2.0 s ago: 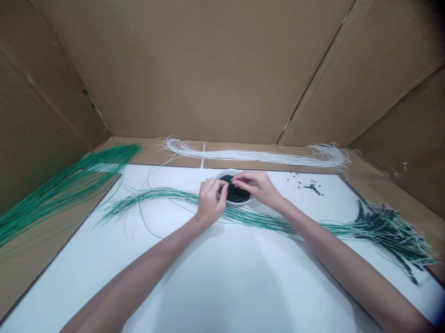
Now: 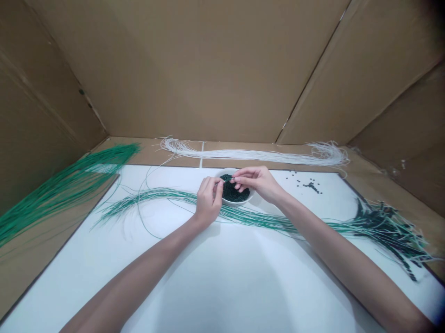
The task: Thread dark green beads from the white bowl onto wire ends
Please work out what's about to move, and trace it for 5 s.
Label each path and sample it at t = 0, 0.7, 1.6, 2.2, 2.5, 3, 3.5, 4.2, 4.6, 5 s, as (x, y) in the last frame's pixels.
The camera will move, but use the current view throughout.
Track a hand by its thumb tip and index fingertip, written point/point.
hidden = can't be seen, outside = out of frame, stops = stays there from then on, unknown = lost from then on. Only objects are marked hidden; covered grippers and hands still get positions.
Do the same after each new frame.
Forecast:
right hand: (237, 180)/(233, 177) (237, 179)/(233, 177) (236, 178)/(233, 178) (236, 178)/(233, 179) (234, 180)/(232, 181) (239, 193)/(233, 190) (236, 181)/(234, 182) (240, 180)/(238, 183) (235, 184)/(232, 185) (233, 191)/(231, 193)

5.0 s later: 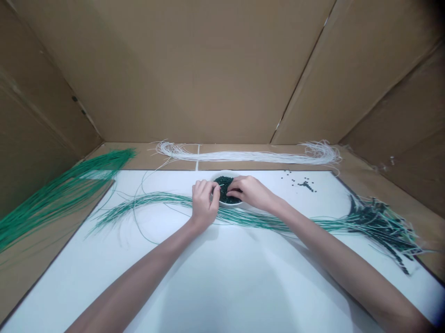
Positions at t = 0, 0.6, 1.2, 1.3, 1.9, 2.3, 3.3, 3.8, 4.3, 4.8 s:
right hand: (229, 193)/(227, 195) (230, 184)/(225, 187) (229, 184)/(225, 187) (229, 184)/(225, 187) (229, 184)/(225, 187) (228, 185)/(225, 189) (228, 188)/(226, 188) stops

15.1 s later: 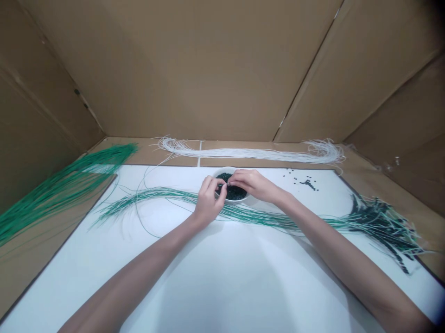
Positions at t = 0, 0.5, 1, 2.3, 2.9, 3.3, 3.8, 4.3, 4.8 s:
right hand: (232, 183)/(227, 187) (232, 180)/(228, 182) (230, 185)/(228, 183) (230, 183)/(228, 183) (231, 184)/(230, 184) (232, 180)/(231, 176) stops

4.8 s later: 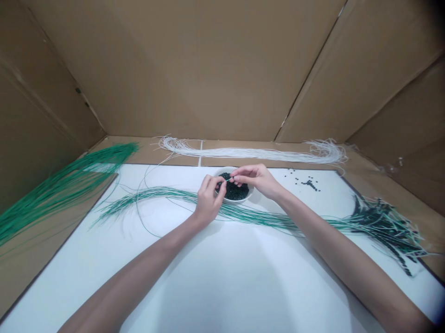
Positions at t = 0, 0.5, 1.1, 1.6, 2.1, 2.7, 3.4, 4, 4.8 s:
right hand: (235, 179)/(231, 176) (235, 180)/(230, 177) (234, 181)/(229, 179) (233, 181)/(231, 176) (233, 182)/(230, 178) (232, 182)/(229, 184) (231, 194)/(229, 194) (234, 179)/(229, 178) (233, 181)/(229, 181)

